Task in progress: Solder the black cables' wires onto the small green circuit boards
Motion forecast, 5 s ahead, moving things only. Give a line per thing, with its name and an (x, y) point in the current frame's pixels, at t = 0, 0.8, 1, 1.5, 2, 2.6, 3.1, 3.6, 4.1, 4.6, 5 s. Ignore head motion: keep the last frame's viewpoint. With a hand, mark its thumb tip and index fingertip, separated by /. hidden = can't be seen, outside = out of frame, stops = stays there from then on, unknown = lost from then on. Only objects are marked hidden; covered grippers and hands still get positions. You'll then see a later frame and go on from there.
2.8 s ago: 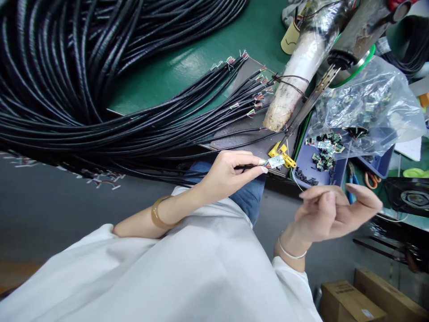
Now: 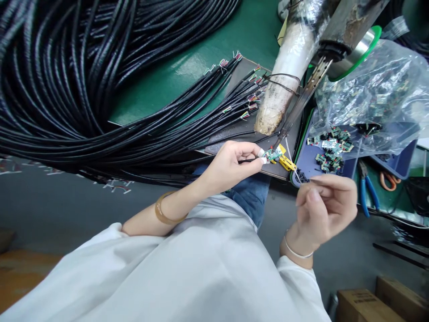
black cable: (247, 161) (248, 156) (248, 157) (248, 159) (247, 197) hidden hidden hidden hidden hidden hidden
small green circuit board: (273, 156) (277, 152) (277, 152) (275, 155) (260, 199) hidden hidden hidden hidden hidden hidden
black cable: (245, 146) (245, 146) (245, 146) (245, 146) (245, 146) (239, 149) (260, 185) (249, 164) stops
small green circuit board: hidden hidden hidden hidden hidden (319, 158) (320, 165) (302, 173) (277, 170) (293, 169) (273, 170)
thin silver solder wire: (296, 173) (276, 159) (279, 161) (279, 165) (337, 180) hidden hidden hidden hidden hidden hidden
left hand: (266, 162)/(264, 168) (268, 157)/(269, 164) (268, 158)/(268, 165) (268, 160)/(264, 168) (248, 200)/(244, 208) (243, 153)/(243, 152) (261, 189)/(269, 192) (262, 171)/(255, 171) (271, 174)/(267, 175) (267, 172)/(265, 171) (267, 169)/(265, 169)
right hand: (302, 184)/(305, 177) (278, 163)/(281, 164) (279, 167)/(280, 169) (277, 167)/(279, 170) (340, 224)/(347, 211) (321, 159)/(325, 161) (319, 166)/(325, 170) (304, 179)/(310, 184) (278, 181)/(278, 181) (291, 177)/(296, 176) (273, 181)/(273, 181)

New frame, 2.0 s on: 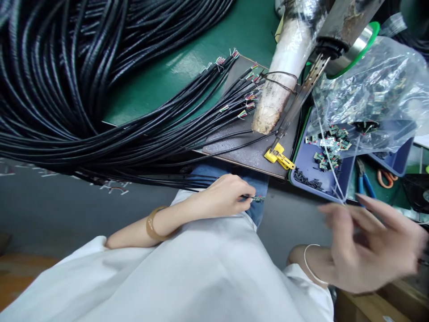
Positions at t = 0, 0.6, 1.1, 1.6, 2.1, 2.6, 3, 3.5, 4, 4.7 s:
black cable: (245, 144) (239, 147) (260, 183) (248, 162) (251, 166) (251, 166) (250, 165) (250, 166) (251, 165) (250, 170)
small green circuit board: hidden (318, 156) (318, 163) (300, 172) (275, 169) (291, 168) (271, 169) (277, 164) (280, 162) (274, 167)
thin silver solder wire: (335, 179) hidden hidden hidden hidden hidden hidden hidden hidden (278, 173)
left hand: (247, 199)/(243, 207) (241, 152)/(241, 151) (260, 188)/(267, 191) (261, 170)/(254, 170) (269, 173)/(265, 174) (266, 171)/(263, 171) (265, 169)/(264, 169) (265, 172)/(257, 172) (262, 171)/(258, 169) (263, 176)/(260, 169)
right hand: (338, 223)/(345, 209) (320, 158)/(324, 160) (318, 165)/(323, 168) (302, 178)/(309, 183) (277, 180)/(276, 180) (290, 176)/(294, 176) (271, 180)/(271, 180) (279, 176)/(281, 176) (280, 178)/(284, 180) (284, 174)/(287, 178)

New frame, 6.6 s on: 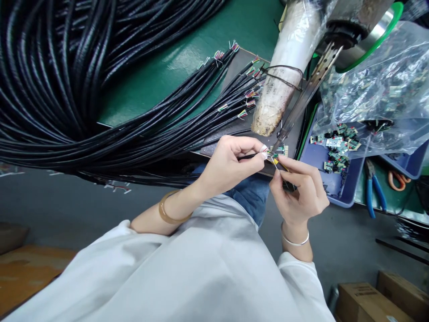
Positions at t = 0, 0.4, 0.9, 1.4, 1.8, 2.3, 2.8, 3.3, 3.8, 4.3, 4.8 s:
black cable: (248, 157) (247, 158) (249, 166) (246, 165) (244, 166) (246, 159) (245, 159) (246, 161) (248, 161) (249, 170) (244, 170)
small green circuit board: (280, 151) (278, 152) (272, 170) (270, 164) (274, 159) (277, 150) (278, 152) (276, 153) (277, 155) (278, 168) (273, 172)
thin silver solder wire: (275, 165) (274, 166) (276, 176) (268, 181) (272, 170) (275, 164) (272, 167) (273, 165) (273, 169) (285, 159) (292, 173)
left hand: (267, 156)/(265, 165) (265, 159)/(266, 167) (264, 173)/(261, 175) (263, 166)/(257, 174) (265, 167)/(265, 173) (264, 158)/(267, 165) (262, 158)/(263, 166) (262, 161)/(265, 167) (260, 162)/(263, 169) (263, 174)/(266, 173) (260, 176)/(258, 175)
right hand: (275, 171)/(275, 178) (274, 172)/(275, 180) (276, 181)/(279, 186) (268, 189)/(267, 191) (272, 176)/(272, 180) (275, 171)/(276, 175) (271, 172)/(272, 179) (276, 171)/(275, 174) (271, 173)/(273, 179) (284, 169)/(289, 170) (291, 184)/(292, 179)

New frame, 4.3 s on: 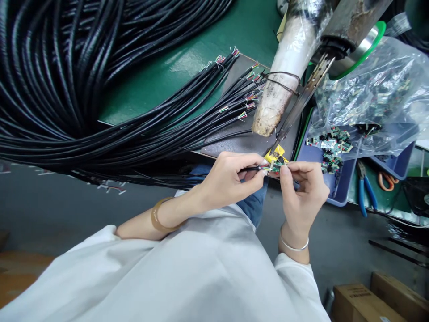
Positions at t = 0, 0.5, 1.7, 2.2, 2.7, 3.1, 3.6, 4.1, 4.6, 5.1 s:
black cable: (249, 169) (244, 169) (246, 183) (243, 183) (244, 184) (245, 180) (246, 170) (248, 161) (248, 158) (248, 157)
small green circuit board: (276, 167) (272, 171) (272, 181) (273, 181) (269, 180) (273, 179) (272, 168) (276, 157) stops
thin silver solder wire: (283, 159) (290, 172) (289, 162) (287, 158) (288, 159) (290, 183) (273, 172) (275, 165) stops
left hand: (262, 173)/(265, 172) (259, 174)/(257, 173) (265, 185)/(267, 186) (264, 183)/(262, 187) (265, 182)/(264, 185) (263, 179)/(263, 183) (262, 169)/(261, 175) (266, 157)/(261, 166) (267, 154)/(262, 162) (269, 156)/(264, 163)
right hand: (282, 168)/(287, 170) (289, 182)/(290, 177) (269, 184)/(267, 182) (275, 185)/(273, 179) (271, 188)/(268, 176) (292, 194)/(300, 181) (272, 180)/(275, 181) (275, 173)/(278, 175) (275, 172)/(278, 175) (276, 170)/(277, 170)

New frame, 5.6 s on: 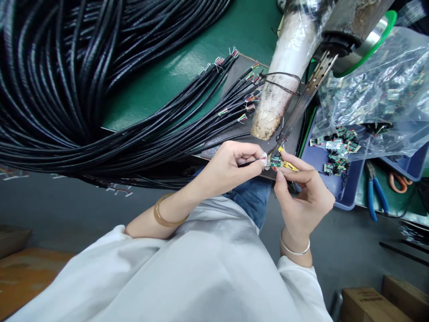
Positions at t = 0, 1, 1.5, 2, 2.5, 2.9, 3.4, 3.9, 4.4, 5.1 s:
black cable: (247, 165) (249, 160) (248, 174) (249, 178) (248, 175) (250, 163) (249, 161) (250, 162) (248, 162) (249, 156)
small green circuit board: (276, 163) (274, 162) (278, 179) (271, 180) (273, 175) (276, 163) (276, 160) (276, 161) (274, 162) (278, 156)
thin silver solder wire: (276, 167) (274, 166) (282, 174) (292, 156) (276, 175) (273, 165) (272, 163) (273, 164) (272, 167) (271, 161)
left hand: (268, 164)/(264, 172) (268, 162)/(258, 172) (268, 180)/(263, 182) (264, 184)/(261, 186) (264, 176)/(258, 182) (267, 164)/(260, 172) (269, 163)/(264, 169) (269, 163)/(261, 171) (267, 163)/(259, 171) (272, 160)/(263, 163)
right hand: (276, 176)/(279, 178) (276, 175)/(278, 178) (280, 183)/(287, 187) (276, 190)/(272, 177) (279, 183)/(282, 184) (274, 173)/(275, 176) (276, 170)/(276, 175) (277, 170)/(277, 178) (274, 172)/(276, 181) (275, 167)/(276, 171)

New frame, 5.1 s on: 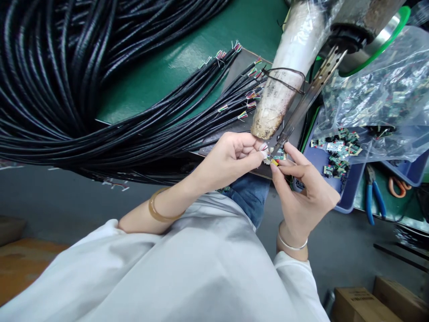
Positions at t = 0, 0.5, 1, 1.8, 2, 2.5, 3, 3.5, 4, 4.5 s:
black cable: (248, 156) (248, 156) (247, 161) (243, 175) (243, 178) (246, 186) (245, 183) (243, 176) (244, 171) (246, 166)
small green circuit board: (278, 157) (277, 156) (275, 161) (272, 180) (273, 183) (274, 184) (270, 182) (269, 181) (271, 172) (276, 164)
thin silver solder wire: (270, 161) (269, 161) (272, 166) (281, 169) (291, 158) (282, 166) (284, 167) (286, 179) (274, 172) (274, 168)
left hand: (271, 160)/(262, 163) (273, 158)/(260, 162) (267, 161)/(259, 169) (264, 180)/(258, 184) (265, 186)/(262, 187) (263, 191)/(263, 191) (262, 185)/(259, 187) (262, 176)/(257, 181) (257, 169)/(256, 175) (264, 164)/(259, 170)
right hand: (274, 167)/(275, 171) (274, 167)/(275, 170) (275, 172)/(278, 177) (278, 183)/(280, 186) (276, 188)/(276, 183) (271, 186)/(273, 183) (271, 186)/(268, 184) (291, 192)/(301, 190) (273, 181)/(277, 182) (274, 175)/(278, 177)

